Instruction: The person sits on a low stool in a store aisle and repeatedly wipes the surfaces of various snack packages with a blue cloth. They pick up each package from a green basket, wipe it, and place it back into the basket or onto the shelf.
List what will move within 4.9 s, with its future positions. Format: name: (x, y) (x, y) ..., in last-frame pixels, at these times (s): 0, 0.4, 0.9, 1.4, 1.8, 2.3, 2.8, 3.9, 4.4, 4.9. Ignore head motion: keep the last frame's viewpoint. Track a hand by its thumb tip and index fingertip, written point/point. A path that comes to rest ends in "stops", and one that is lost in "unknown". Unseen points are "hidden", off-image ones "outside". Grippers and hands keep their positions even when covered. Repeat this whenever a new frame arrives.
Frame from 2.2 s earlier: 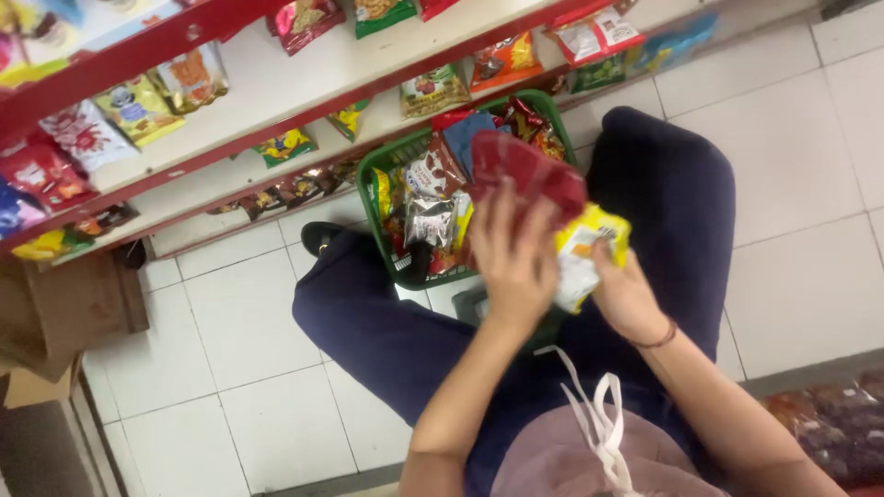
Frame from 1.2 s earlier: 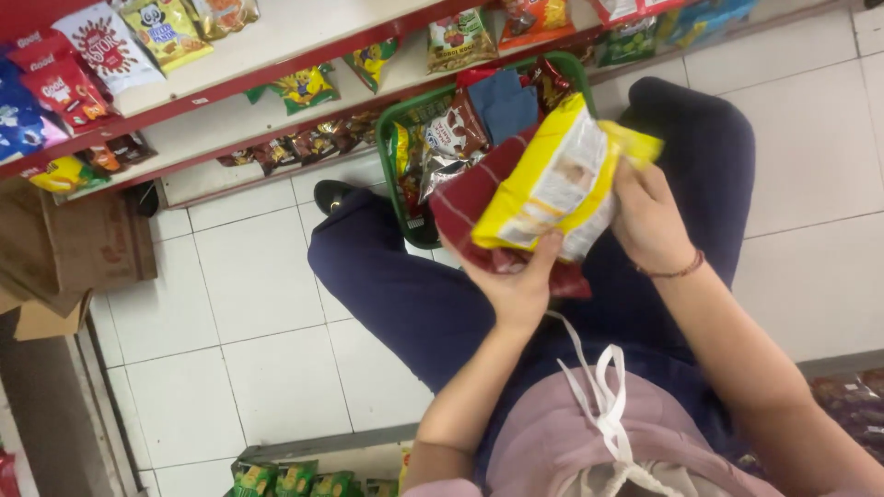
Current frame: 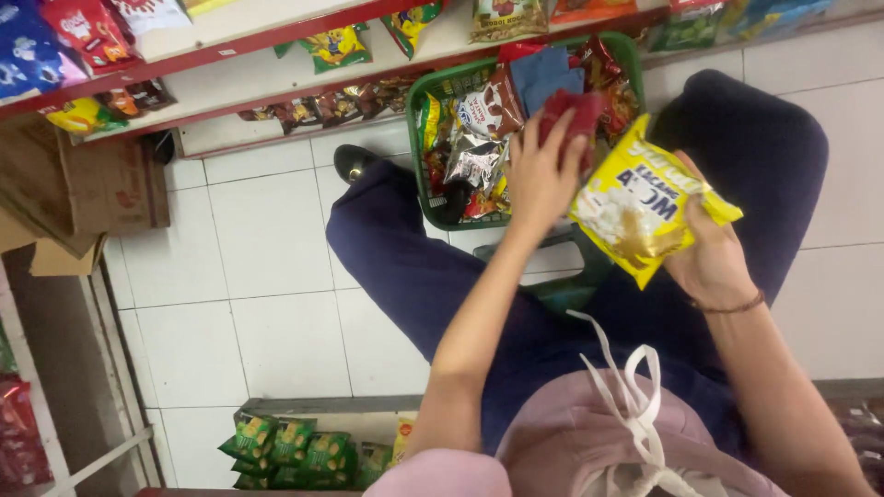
red checked cloth: (572, 121) (515, 181) stops
yellow Kacang Atom snack bag: (645, 202) (646, 190) (562, 191) (584, 153) (599, 130) (604, 125) (645, 128) outside hidden hidden
black barcode scanner: (454, 202) (454, 202) (454, 202) (470, 216) (460, 201) (528, 222) (458, 155) hidden hidden (452, 136)
left hand: (582, 141)/(572, 111) (611, 192)/(598, 157) (518, 182)/(539, 176) (485, 225)/(452, 216) (463, 221)/(450, 225) (503, 291)/(511, 258) (477, 192)/(444, 166) outside unknown
right hand: (691, 191)/(671, 155) (675, 188)/(681, 155) (574, 205)/(563, 179) (602, 159)/(593, 151) (620, 133)/(608, 127) (621, 129)/(612, 119) (644, 139)/(660, 119) outside unknown

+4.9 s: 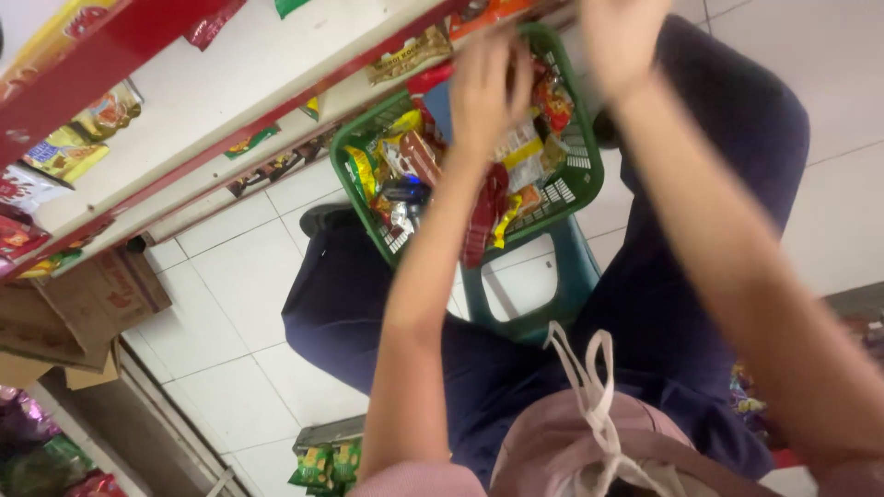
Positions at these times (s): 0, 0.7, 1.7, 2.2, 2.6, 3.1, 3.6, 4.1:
red checked cloth: (486, 214) (486, 214) (486, 214) (486, 214) (486, 214) (486, 214) (486, 214) (427, 162)
yellow Kacang Atom snack bag: (521, 152) (520, 145) (488, 161) (504, 176) outside hidden hidden hidden
yellow Walens Choco Soes packet: (507, 218) hidden hidden hidden hidden hidden hidden (481, 200)
left hand: (519, 91)/(516, 79) (506, 156)/(488, 153) (458, 162)/(444, 151) (498, 175)/(472, 133) outside unknown
right hand: (578, 3)/outside (547, 135)/(534, 151) (533, 167)/(528, 138) (514, 162)/(525, 99) outside unknown

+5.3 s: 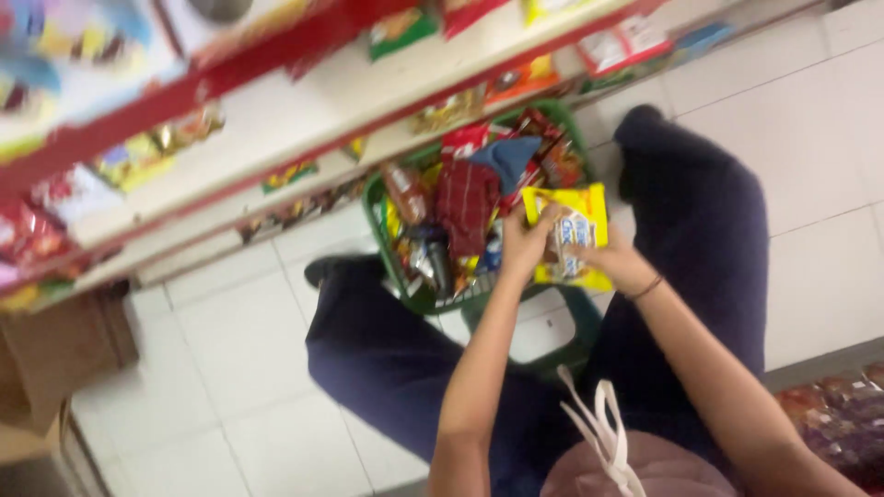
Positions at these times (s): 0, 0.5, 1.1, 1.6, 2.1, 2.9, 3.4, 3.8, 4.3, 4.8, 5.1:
blue cloth: (508, 159) (527, 156) outside hidden hidden hidden hidden outside hidden hidden hidden
yellow Walens Choco Soes packet: (568, 235) (609, 251) (654, 305) (718, 327) (608, 293) (751, 378) (711, 335) (779, 329) (677, 311) (668, 387) (631, 359)
left hand: (547, 207)/(542, 208) (490, 183)/(469, 152) (602, 321)/(598, 253) (583, 411)/(611, 371) (740, 441)/(789, 415) (639, 395)/(686, 401) (759, 470)/(813, 455) (569, 392)/(595, 351) (664, 426)/(746, 446) (620, 455)/(639, 438) (717, 436)/(732, 400)
right hand: (574, 247)/(572, 220) (631, 270)/(633, 242) (680, 285)/(667, 261) (766, 328)/(732, 295) (747, 346)/(694, 307) outside/(767, 319) outside/(833, 310) outside/(842, 262) (767, 390)/(713, 313) (747, 373)/(694, 311) (745, 344)/(662, 295)

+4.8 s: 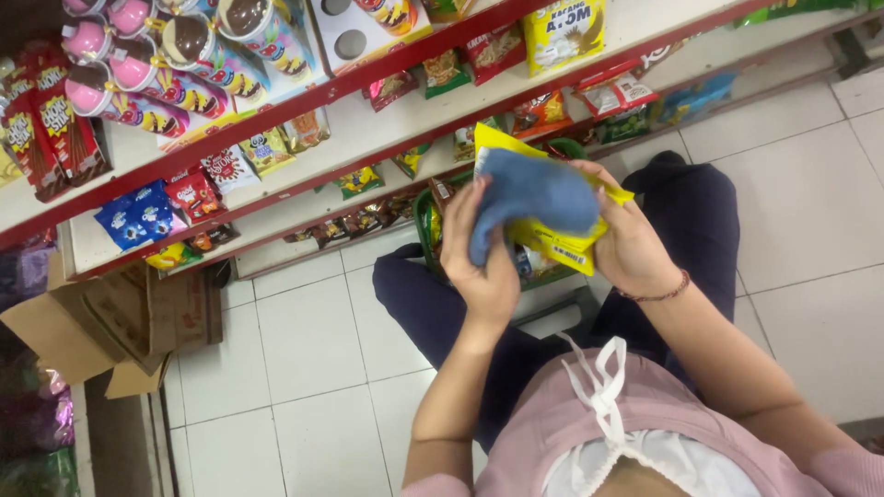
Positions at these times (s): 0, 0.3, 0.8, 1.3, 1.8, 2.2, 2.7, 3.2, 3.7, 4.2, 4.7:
red checked cloth: (488, 213) (488, 213) (488, 213) (488, 213) (488, 213) (468, 177) (529, 174) (551, 205) (504, 221) (581, 275) (574, 228)
blue cloth: (532, 200) (531, 188) (499, 175) (512, 158) (520, 197) (513, 206) hidden hidden hidden hidden hidden
yellow Walens Choco Soes packet: (555, 221) (537, 214) (599, 181) (595, 204) (635, 228) (607, 225) (540, 198) (564, 198) (573, 218) (570, 215) (557, 201)
left hand: (503, 230)/(492, 179) (573, 230)/(571, 192) (514, 226)/(506, 191) (520, 214)/(510, 183) (530, 215)/(506, 193) (471, 199)/(453, 182) (580, 255)/(561, 203) (593, 265)/(573, 215) (542, 245)/(519, 226) (586, 299)/(614, 282) (602, 272)/(588, 220)
right hand: (594, 192)/(567, 167) (601, 185)/(554, 168) (662, 157)/(596, 145) (661, 168)/(612, 165) (657, 234)/(656, 228) (629, 231)/(616, 216) (591, 228)/(567, 220) (626, 231)/(584, 220) (610, 226)/(595, 209) (624, 232)/(591, 222) (622, 240)/(593, 220)

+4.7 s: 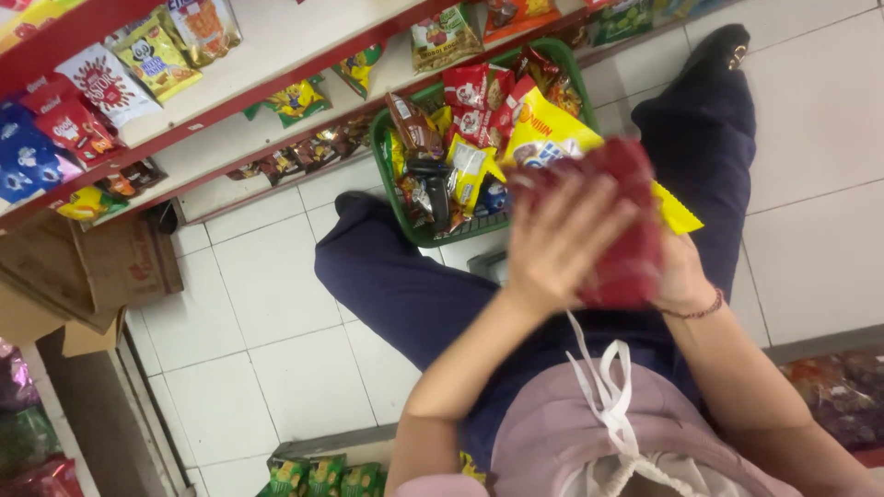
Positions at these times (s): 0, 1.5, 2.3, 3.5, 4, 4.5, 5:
red checked cloth: (597, 221) (507, 161) stops
black barcode scanner: (434, 185) (434, 185) (420, 187) (542, 220) (462, 179) (445, 183) (428, 187)
yellow Walens Choco Soes packet: (566, 149) (498, 95) (534, 80) (557, 63) (594, 93) (633, 111) outside
left hand: (625, 260)/(614, 195) (536, 174)/(507, 121) (440, 194)/(399, 198) (548, 257)/(531, 240) (473, 213)/(447, 192) (506, 175)/(494, 163) (636, 85)/(623, 57)
right hand: (653, 210)/(613, 174) (572, 147)/(562, 116) (602, 106)/(587, 115) (613, 89)/(595, 94) (635, 123)/(623, 121) (631, 146)/(624, 140) (676, 89)/(730, 45)

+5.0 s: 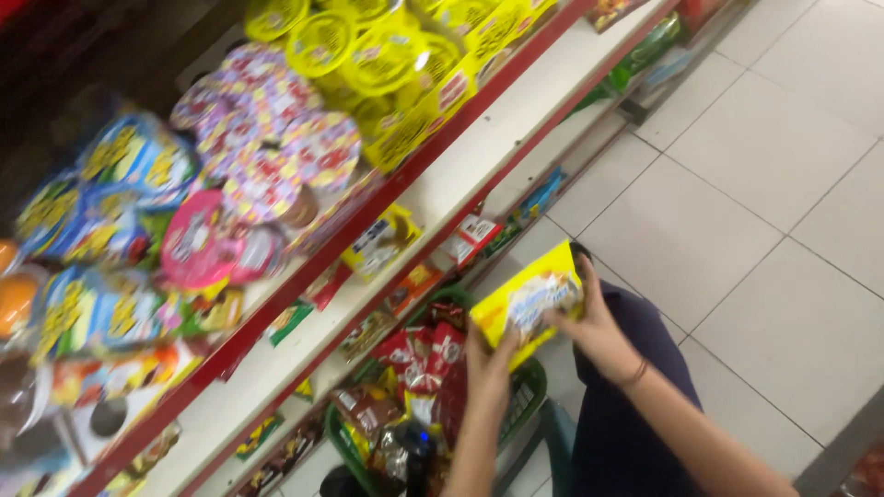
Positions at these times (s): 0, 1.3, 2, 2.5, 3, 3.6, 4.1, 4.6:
red checked cloth: (453, 400) (453, 400) (453, 400) (453, 400) (453, 400) (441, 388) (444, 384) hidden
yellow Walens Choco Soes packet: (529, 304) (573, 55) (545, 47) stops
yellow Walens Choco Soes packet: (421, 407) (421, 407) (421, 407) (421, 407) (421, 407) hidden hidden (404, 359)
left hand: (518, 330)/(499, 306) (553, 58)/(543, 58) (710, 334)/(714, 293) unknown
right hand: (548, 314)/(562, 267) (552, 233)/(568, 199) (549, 259)/(552, 230) (526, 308)/(519, 282) (511, 364)/(501, 340) (467, 403)/(454, 386) (465, 394)/(456, 380) (423, 360)/(418, 360)

